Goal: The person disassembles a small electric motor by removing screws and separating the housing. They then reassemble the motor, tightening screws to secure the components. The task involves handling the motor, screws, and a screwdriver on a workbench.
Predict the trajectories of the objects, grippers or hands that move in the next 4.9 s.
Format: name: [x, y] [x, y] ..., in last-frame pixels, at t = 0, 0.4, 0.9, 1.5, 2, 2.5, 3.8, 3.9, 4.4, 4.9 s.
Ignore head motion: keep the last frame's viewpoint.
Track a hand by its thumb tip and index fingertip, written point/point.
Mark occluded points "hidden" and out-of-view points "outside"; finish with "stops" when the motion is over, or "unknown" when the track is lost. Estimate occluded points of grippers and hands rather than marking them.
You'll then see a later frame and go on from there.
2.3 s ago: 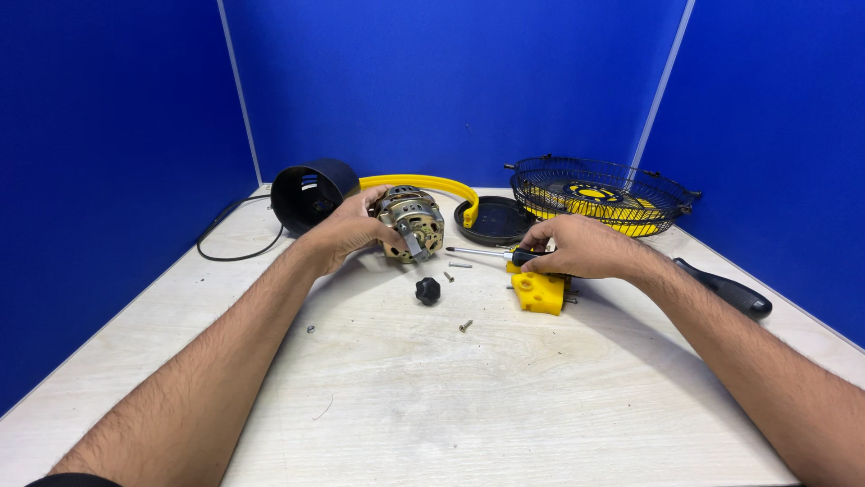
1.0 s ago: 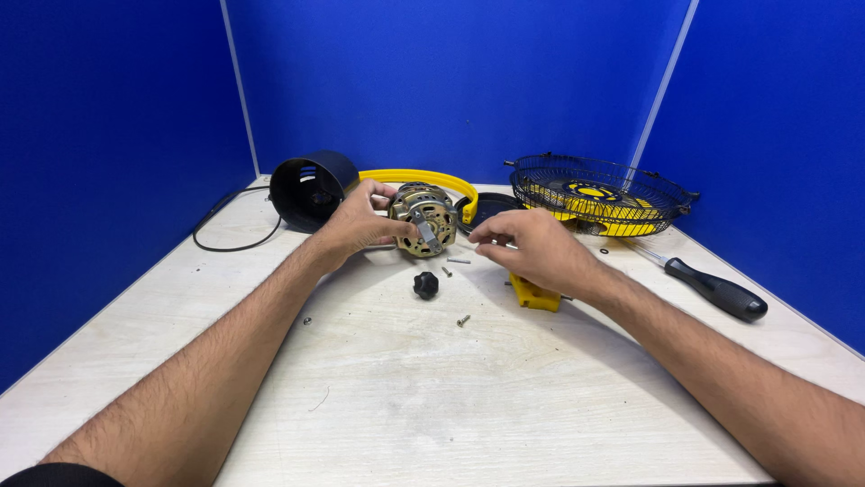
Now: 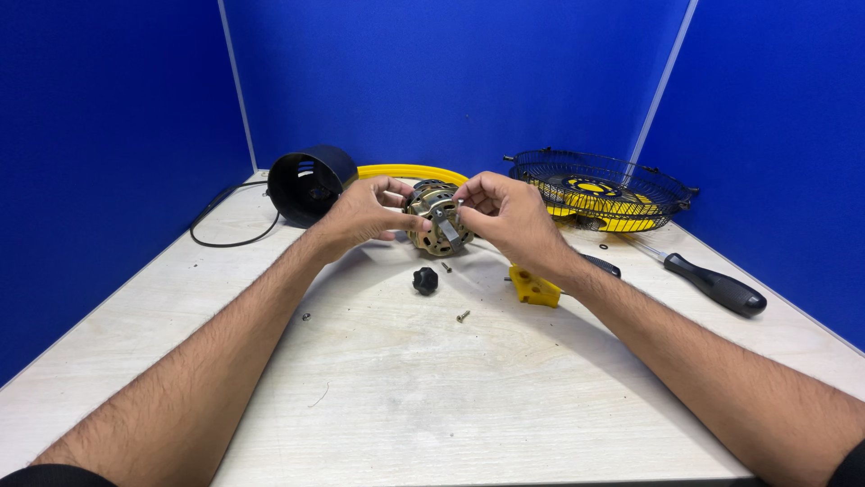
metal electric motor: [438, 218] [437, 223] [435, 224] [436, 224] [439, 225] [438, 226] [455, 228] stops
long silver screw: [451, 203] [441, 212] [432, 207] [433, 209] [434, 208] [434, 209] hidden hidden hidden hidden
small metal nut: [305, 317] [305, 317] [305, 317] [305, 317] [305, 317] [305, 317] [324, 308] [344, 282] [432, 170] [422, 180]
left hand: [426, 230]/[411, 198] [431, 227]/[419, 202] [432, 216]/[417, 209] [429, 214]/[417, 209] [426, 210]/[419, 207] [426, 213]/[420, 208] [416, 216]/[417, 203] [411, 204]/[415, 206] [428, 177]/[426, 176] [418, 184]/[413, 189]
right hand: [463, 212]/[460, 205] [449, 215]/[457, 215] [438, 219]/[454, 222] [446, 219]/[447, 215] [443, 213]/[447, 212] [440, 212]/[448, 211] [321, 305]/[331, 299] [359, 238]/[363, 237] [437, 169]/[435, 176] [437, 176]/[433, 173]

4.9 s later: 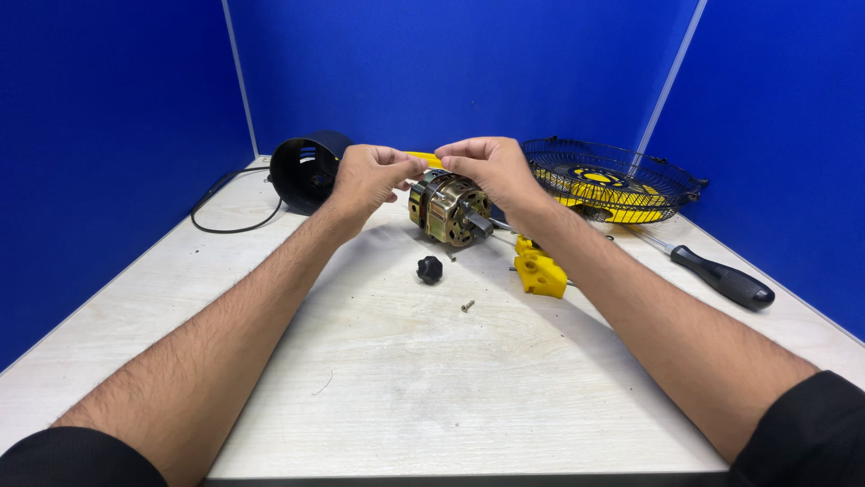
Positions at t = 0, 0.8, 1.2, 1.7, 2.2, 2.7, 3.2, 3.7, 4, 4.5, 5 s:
metal electric motor: [450, 208] [444, 207] [444, 204] [448, 202] [452, 205] [457, 206] [458, 204] [461, 203] [441, 195] [426, 191] [426, 190]
black-handled screwdriver: [508, 229] [508, 229] [508, 229] [508, 229] [508, 229] [551, 246] [556, 239] [562, 216] [539, 191] [506, 220] [498, 219]
left hand: [422, 166]/[417, 172] [418, 186]/[419, 191] [420, 186]/[419, 192] [448, 212]/[419, 188] [445, 197]/[420, 189] [442, 196]/[425, 195] [454, 205]/[424, 192] [457, 216]/[426, 186] [444, 205]/[410, 181] [433, 200]/[399, 180] [433, 199]/[398, 179]
right hand: [441, 158]/[437, 155] [445, 196]/[451, 197] [447, 196]/[451, 196] [445, 194]/[450, 195] [479, 167]/[477, 168] [530, 246]/[536, 236] [539, 232]/[542, 228] [549, 202]/[557, 218] [528, 189]/[524, 193] [504, 232]/[499, 219] [493, 230]/[491, 220]

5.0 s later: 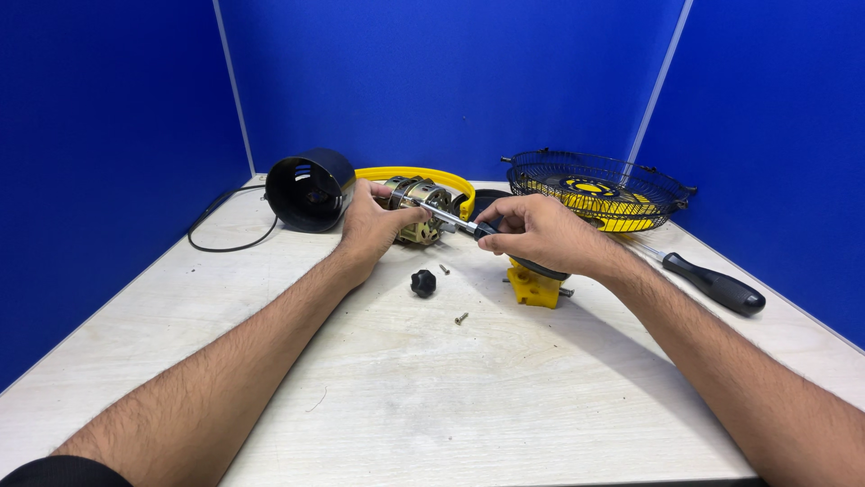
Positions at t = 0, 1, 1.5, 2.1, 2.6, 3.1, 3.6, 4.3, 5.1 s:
right hand: [486, 244]/[484, 234] [484, 236]/[496, 251] [483, 239]/[494, 237] [482, 234]/[495, 244] [481, 237]/[496, 252] [482, 240]/[495, 239] [482, 241]/[493, 229] [484, 244]/[496, 236] [485, 241]/[498, 246]

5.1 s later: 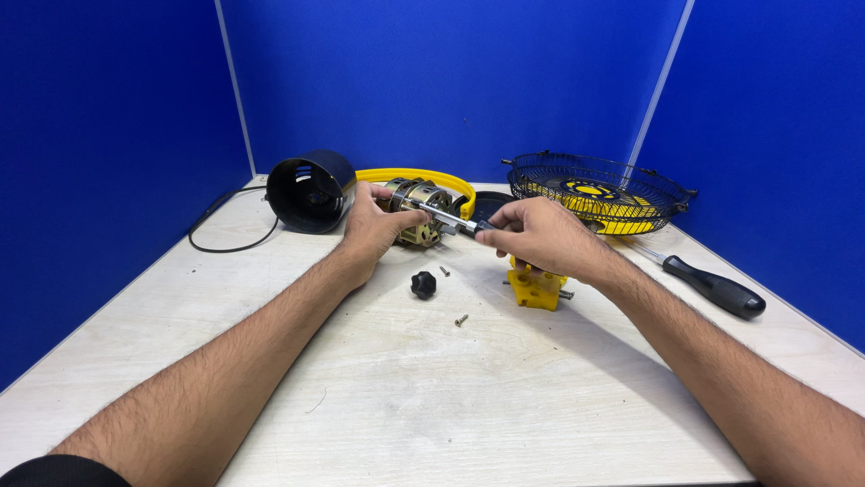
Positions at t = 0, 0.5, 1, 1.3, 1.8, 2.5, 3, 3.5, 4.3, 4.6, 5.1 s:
right hand: [485, 243]/[499, 248] [486, 243]/[496, 230] [489, 249]/[501, 230] [492, 247]/[504, 229] [493, 242]/[505, 231] [488, 241]/[502, 228] [489, 240]/[504, 235] stops

